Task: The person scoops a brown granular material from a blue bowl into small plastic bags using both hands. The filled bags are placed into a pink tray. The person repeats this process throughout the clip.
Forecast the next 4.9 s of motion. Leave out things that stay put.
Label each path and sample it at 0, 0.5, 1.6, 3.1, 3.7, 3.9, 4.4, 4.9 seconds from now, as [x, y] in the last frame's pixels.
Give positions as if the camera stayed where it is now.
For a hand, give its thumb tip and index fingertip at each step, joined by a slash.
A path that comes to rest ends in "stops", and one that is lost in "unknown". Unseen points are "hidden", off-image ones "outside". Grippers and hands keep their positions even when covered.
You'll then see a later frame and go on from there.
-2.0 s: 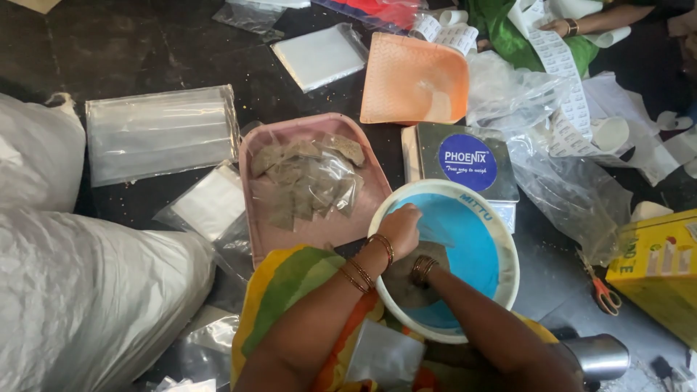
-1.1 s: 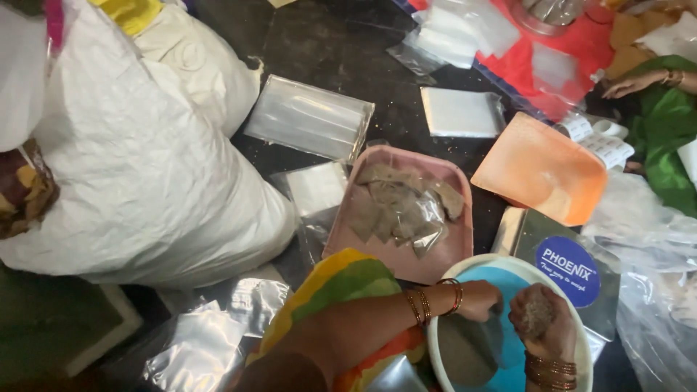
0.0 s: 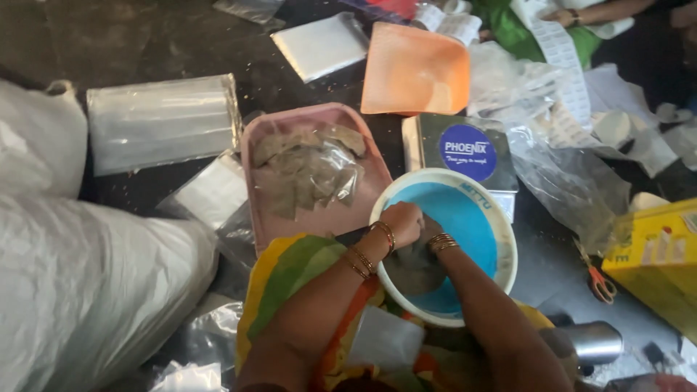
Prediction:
small clear plastic bag: [417, 250] [412, 245] [421, 228] [422, 210] [416, 232] [417, 230] [423, 217] [421, 214]
left hand: [416, 225]/[421, 229] [415, 221]/[419, 227] [407, 219]/[413, 206] [407, 207]/[419, 193] [408, 218]/[416, 209] [408, 216]/[417, 208] [405, 212]/[410, 200] [404, 206]/[416, 194]
right hand: [399, 229]/[398, 219] [406, 267]/[401, 259] [447, 176]/[437, 185] [445, 201]/[445, 203] [402, 240]/[404, 239] [417, 230]/[417, 228] [423, 209]/[425, 199] [429, 229]/[433, 212]

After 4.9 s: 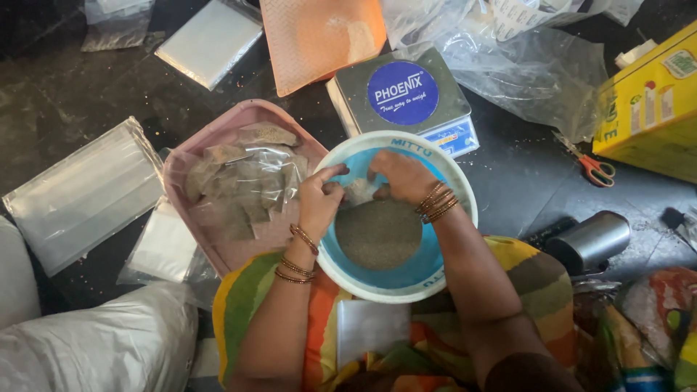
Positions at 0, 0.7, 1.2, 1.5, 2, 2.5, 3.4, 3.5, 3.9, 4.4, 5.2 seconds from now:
small clear plastic bag: [360, 187] [372, 167] [365, 166] [317, 138] [233, 125] [239, 136] [283, 143] [285, 145] [293, 151] [304, 157] [300, 178]
left hand: [338, 186]/[346, 166] [366, 188]/[352, 166] [370, 188]/[363, 165] [324, 158]/[321, 147] [250, 135]/[238, 132] [251, 138]/[243, 140] [305, 152]/[288, 147] [304, 155]/[286, 152] [312, 158]/[295, 161] [317, 163]/[295, 158] [295, 182]/[285, 173]
right hand: [376, 199]/[373, 179] [394, 134]/[396, 122] [402, 127]/[408, 107] [410, 115]/[412, 110] [393, 134]/[391, 129] [384, 144]/[381, 139] [383, 149]/[379, 142] [383, 149]/[380, 145] [383, 153]/[380, 146] [376, 158]/[376, 157] [369, 268]/[370, 253]

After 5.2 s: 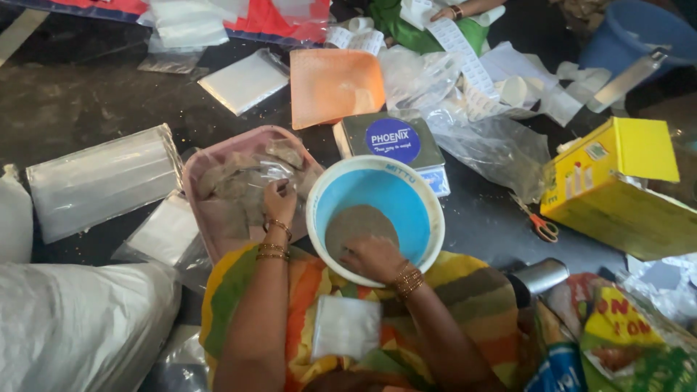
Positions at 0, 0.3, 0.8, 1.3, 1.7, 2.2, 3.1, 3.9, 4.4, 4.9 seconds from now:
small clear plastic bag: hidden hidden [348, 340] [348, 340] [348, 338] [355, 334] [355, 329] [365, 313] [366, 307] [363, 291]
left hand: [293, 183]/[287, 176] [301, 224]/[299, 220] [349, 325]/[341, 311] [349, 306]/[346, 301] [350, 310]/[344, 306] [354, 305]/[349, 299] [361, 317]/[358, 297] [344, 297]/[357, 294] [349, 298]/[354, 297] [343, 296]/[346, 294]
right hand: [345, 260]/[347, 251] [368, 260]/[370, 257] [371, 258]/[372, 255] [371, 257]/[373, 256] [372, 257]/[375, 257] [371, 260]/[375, 259] [369, 301]/[371, 297] [391, 284]/[391, 277] [392, 282]/[393, 274] [398, 280]/[398, 279]

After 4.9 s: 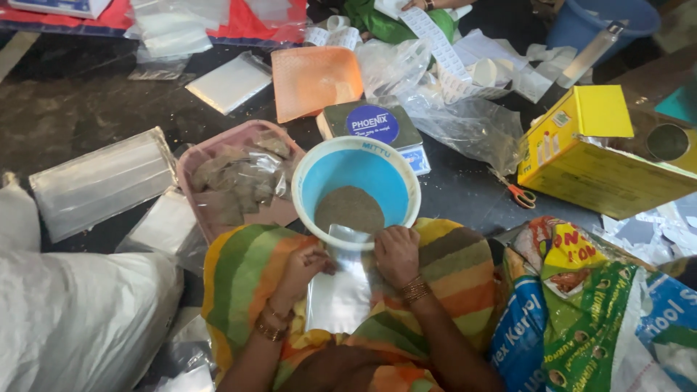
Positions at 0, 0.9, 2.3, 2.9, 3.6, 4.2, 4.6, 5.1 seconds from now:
small clear plastic bag: [348, 257] [346, 213] [336, 187] [336, 190] [336, 189] [340, 207] [338, 203] [341, 198]
left hand: [329, 262]/[331, 260] [331, 210]/[325, 219] [319, 185]/[327, 169] [320, 184]/[328, 174] [320, 182]/[327, 173] [328, 190]/[336, 185] [328, 191]/[333, 181] [328, 185]/[333, 179]
right hand: [378, 238]/[379, 238] [379, 239]/[380, 242] [316, 231]/[314, 229] [314, 230]/[313, 227] [315, 221]/[320, 225] [339, 175]/[337, 185] [345, 151]/[337, 155] [336, 154]/[334, 160]

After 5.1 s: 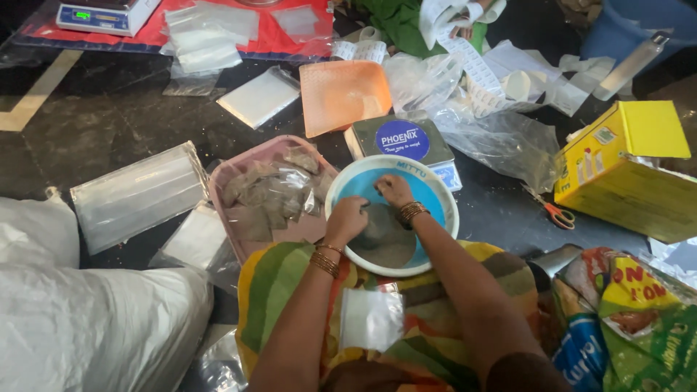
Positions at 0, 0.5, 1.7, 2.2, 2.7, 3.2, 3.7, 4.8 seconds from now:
small clear plastic bag: [377, 222] [379, 221] [377, 223] [377, 221] [382, 220] [382, 213] [374, 199] [388, 200]
left hand: [363, 209]/[369, 202] [364, 210]/[368, 207] [364, 210]/[367, 203] [364, 212]/[367, 207] [368, 213]/[369, 207] [366, 205]/[370, 194] [358, 191]/[365, 181] [372, 197]/[378, 174]
right hand: [371, 176]/[369, 182] [364, 242]/[366, 229] [371, 198]/[376, 205] [378, 171]/[376, 180] [380, 169]/[373, 177] [380, 185]/[377, 182] [381, 210]/[385, 197] [396, 180]/[394, 179]

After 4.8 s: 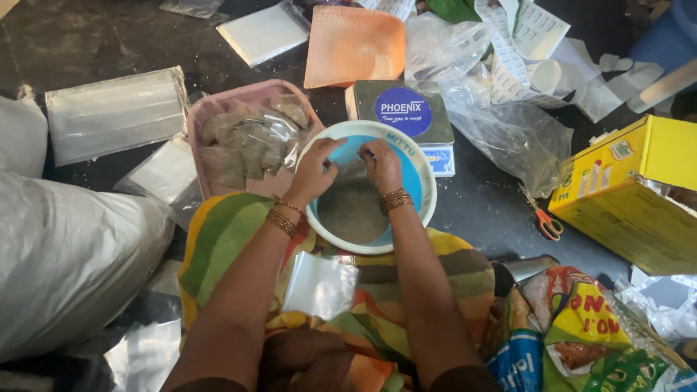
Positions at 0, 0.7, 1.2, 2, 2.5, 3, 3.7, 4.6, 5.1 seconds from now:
small clear plastic bag: [351, 172] [355, 175] [342, 179] [342, 186] [346, 185] [347, 189] [350, 168] [352, 179] [266, 91]
left hand: [333, 165]/[343, 143] [341, 163]/[333, 166] [325, 170]/[330, 160] [326, 173]/[331, 161] [329, 173]/[335, 164] [331, 169]/[335, 161] [331, 163]/[327, 129] [337, 161]/[340, 157] [246, 98]/[248, 101]
right hand: [365, 153]/[362, 152] [370, 145]/[371, 138] [345, 192]/[346, 190] [349, 210]/[354, 193] [347, 163]/[346, 155] [362, 177]/[349, 173] [363, 156]/[362, 156] [384, 147]/[390, 134] [369, 150]/[366, 142]

